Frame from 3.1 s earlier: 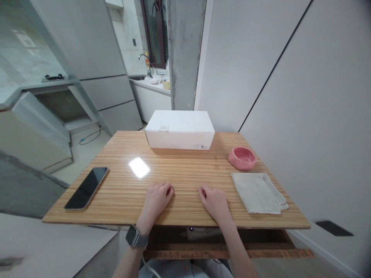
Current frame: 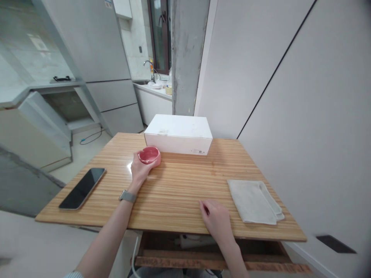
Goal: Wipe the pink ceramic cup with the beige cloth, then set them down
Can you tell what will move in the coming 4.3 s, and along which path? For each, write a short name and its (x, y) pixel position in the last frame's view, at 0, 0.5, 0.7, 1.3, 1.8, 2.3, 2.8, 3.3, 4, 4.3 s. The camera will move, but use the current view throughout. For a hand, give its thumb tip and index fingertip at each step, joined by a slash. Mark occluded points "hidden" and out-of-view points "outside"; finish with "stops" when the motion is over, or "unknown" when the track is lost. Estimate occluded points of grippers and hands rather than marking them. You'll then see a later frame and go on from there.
beige cloth: (254, 201) (254, 199) (254, 199) (173, 199) (130, 196) (126, 195) stops
left hand: (157, 160)/(143, 152) (158, 160)/(141, 147) (164, 164)/(160, 156) (164, 191)/(166, 182) (125, 189)/(124, 176) (160, 186)/(159, 191) (171, 193)/(169, 201) stops
right hand: (202, 202)/(203, 213) (238, 207)/(239, 200) (241, 206)/(241, 200) (199, 208)/(195, 202) (215, 203)/(213, 200) (202, 196)/(204, 204) (199, 196)/(201, 204) stops

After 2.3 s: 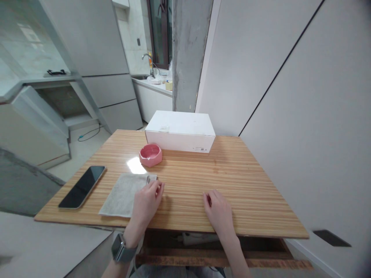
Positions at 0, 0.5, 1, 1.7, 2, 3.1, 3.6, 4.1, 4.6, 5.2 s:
pink ceramic cup: (151, 155) (151, 155) (151, 155) (151, 155) (151, 155) (151, 155) (151, 155) (162, 151) (187, 157) (184, 159)
left hand: (163, 185)/(162, 189) (173, 192)/(171, 199) (175, 192)/(172, 200) (175, 192)/(171, 200) (175, 192)/(171, 200) (175, 192)/(171, 200) (165, 161)/(159, 153) (170, 153)/(160, 141) (197, 164)/(185, 144) (150, 193)/(146, 194)

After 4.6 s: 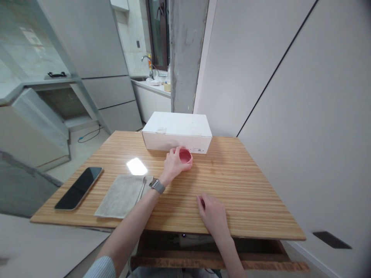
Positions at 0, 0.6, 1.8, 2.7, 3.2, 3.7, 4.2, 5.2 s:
pink ceramic cup: (183, 158) (181, 160) (182, 158) (185, 168) (181, 162) (176, 176) (182, 167) (179, 173)
beige cloth: (124, 196) (123, 195) (195, 197) (193, 173) (192, 159) (186, 172) (193, 163) (190, 173)
left hand: (193, 165)/(182, 145) (146, 194)/(142, 195) (189, 166)/(178, 147) (179, 156)/(189, 158) (181, 159)/(180, 155) (181, 159)/(185, 167) (179, 157)/(185, 161) (182, 161)/(187, 166)
right hand: (200, 197)/(201, 206) (197, 198)/(200, 208) (208, 187)/(201, 183) unknown

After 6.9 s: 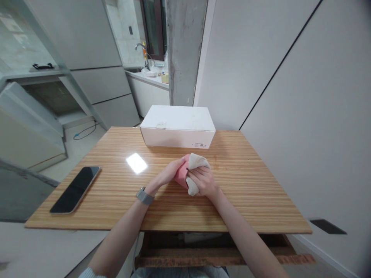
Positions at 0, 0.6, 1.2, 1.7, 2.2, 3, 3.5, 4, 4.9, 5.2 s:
pink ceramic cup: (183, 172) (182, 168) (193, 164) (179, 173) (190, 164) (193, 164) (182, 175) (187, 167) stops
beige cloth: (196, 171) (196, 170) (205, 164) (192, 175) (202, 165) (207, 162) (194, 173) (200, 167) (196, 169) (201, 165)
left hand: (187, 158)/(191, 165) (178, 152)/(185, 161) (189, 162)/(195, 160) (183, 155)/(189, 161) (188, 162)/(190, 161) (191, 163)/(190, 162) (186, 157)/(190, 165) (185, 159)/(188, 161) unknown
right hand: (189, 187)/(184, 174) (185, 185)/(182, 174) (197, 174)/(192, 172) (183, 192)/(179, 179) (194, 177)/(189, 172) (200, 171)/(195, 169) (187, 187)/(183, 180) (192, 178)/(189, 175) (191, 180)/(186, 177) (195, 173)/(194, 178)

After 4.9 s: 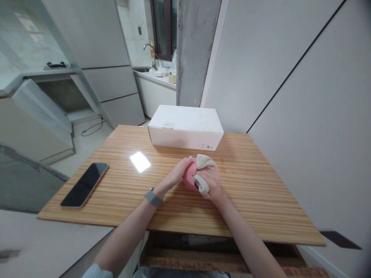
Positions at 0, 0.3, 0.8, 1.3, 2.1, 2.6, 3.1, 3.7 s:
beige cloth: (203, 171) (209, 168) (203, 170) (214, 165) (209, 163) (216, 152) (211, 157) (214, 156)
right hand: (199, 182)/(193, 179) (203, 176)/(201, 181) (199, 181)/(195, 179) (205, 173)/(204, 177) (201, 170)/(199, 172) (232, 151)/(222, 149) (211, 154)/(203, 154) (216, 154)/(207, 153)

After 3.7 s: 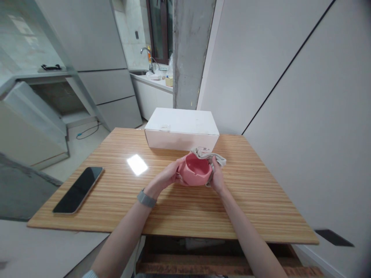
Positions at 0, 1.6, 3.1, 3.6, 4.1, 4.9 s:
pink ceramic cup: (195, 169) (198, 169) (196, 162) (194, 160) stops
beige cloth: (210, 158) (213, 158) (216, 163) (214, 158) (205, 163) (209, 162)
left hand: (186, 160)/(193, 166) (189, 163)/(194, 165) (202, 177)/(188, 152) unknown
right hand: (212, 156)/(202, 155) (215, 156)/(207, 154) (214, 165)/(210, 156) (219, 158)/(209, 154) (205, 161)/(194, 158) (208, 161)/(197, 158)

